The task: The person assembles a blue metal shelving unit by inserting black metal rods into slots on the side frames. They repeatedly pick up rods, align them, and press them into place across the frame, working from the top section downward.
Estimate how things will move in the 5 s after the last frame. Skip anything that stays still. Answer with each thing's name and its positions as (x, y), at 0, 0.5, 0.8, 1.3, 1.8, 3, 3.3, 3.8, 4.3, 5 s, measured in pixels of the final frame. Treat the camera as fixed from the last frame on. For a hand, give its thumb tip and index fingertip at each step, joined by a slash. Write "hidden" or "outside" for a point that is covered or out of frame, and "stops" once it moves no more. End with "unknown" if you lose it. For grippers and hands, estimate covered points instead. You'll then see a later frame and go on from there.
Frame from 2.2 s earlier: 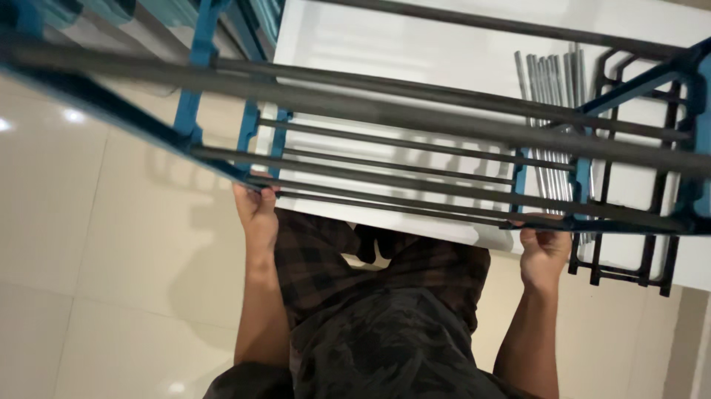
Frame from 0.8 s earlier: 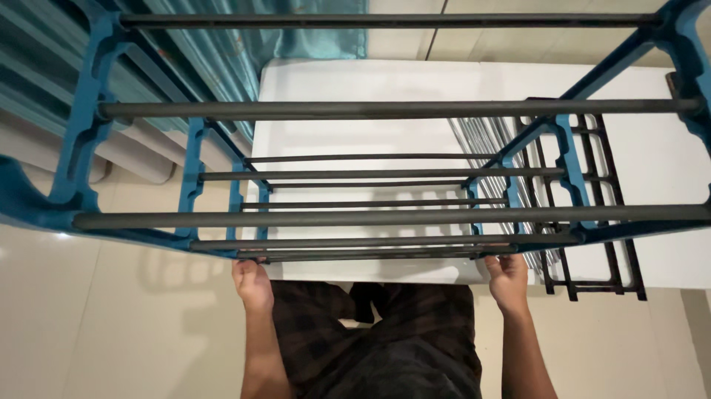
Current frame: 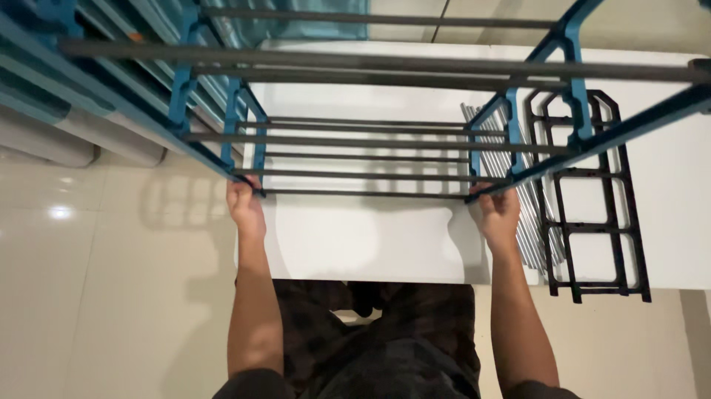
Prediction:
blue shelving rack with black rods: (367, 105) (370, 65) (375, 45) (368, 32) (389, 57) stops
black plastic side frame: (587, 194) (587, 194) (587, 194) (587, 194) (587, 194) (689, 147) (582, 154) (351, 183) (293, 187) (297, 242)
left hand: (244, 180)/(246, 176) (245, 125)/(250, 126) (243, 102)/(250, 102) (243, 88)/(251, 91) (262, 121)/(253, 114) (410, 236)/(412, 233) (415, 235)/(419, 223) (315, 251)/(296, 201) (231, 248)/(205, 216) (256, 197)/(253, 164)
right hand: (481, 192)/(485, 186) (481, 144)/(484, 133) (480, 125)/(482, 114) (475, 109)/(478, 96) (493, 125)/(502, 110) (613, 232)/(617, 234) (527, 278)/(533, 273) (409, 295)/(413, 280) (491, 204)/(493, 193) (544, 185)/(549, 185)

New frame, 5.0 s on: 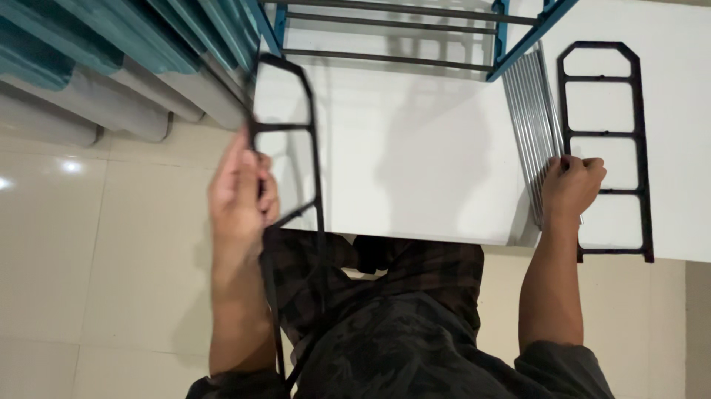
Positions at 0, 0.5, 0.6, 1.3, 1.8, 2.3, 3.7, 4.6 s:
black plastic side frame: (289, 205) (313, 214) (315, 212) (310, 206) (300, 225) (305, 241) (316, 238) (314, 236)
silver metal rod: hidden (560, 128) (553, 138) (441, 174) (428, 194) (418, 211) (420, 209) (420, 199)
left hand: (245, 156)/(244, 123) (306, 143)/(310, 123) (303, 142)/(307, 121) (306, 128)/(320, 133) (302, 130)/(315, 140) (301, 167)/(314, 171) (308, 166)/(326, 183) (311, 179)/(321, 191)
right hand: (556, 161)/(562, 161) (560, 170)/(564, 173) (561, 181)/(562, 184) (476, 207)/(476, 202) (465, 216)/(466, 212) (452, 222)/(451, 224) (441, 216)/(443, 211) (439, 201)/(439, 195)

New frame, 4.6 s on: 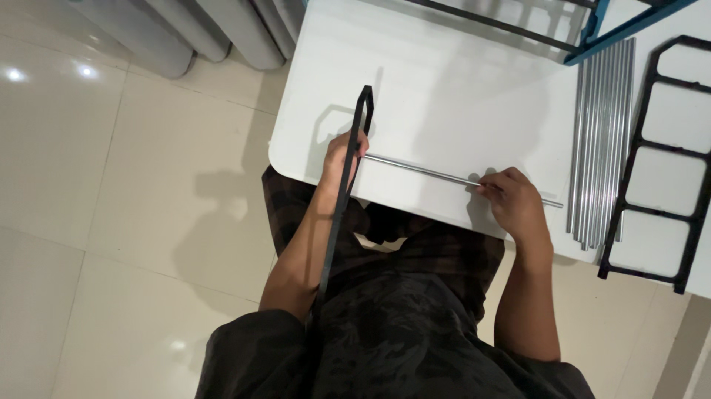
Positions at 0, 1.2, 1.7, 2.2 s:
silver metal rod: hidden hidden (590, 144) (541, 175)
right hand: (481, 187)/(482, 180) (581, 169)/(585, 164) (577, 174)/(585, 175) (561, 211)/(565, 204)

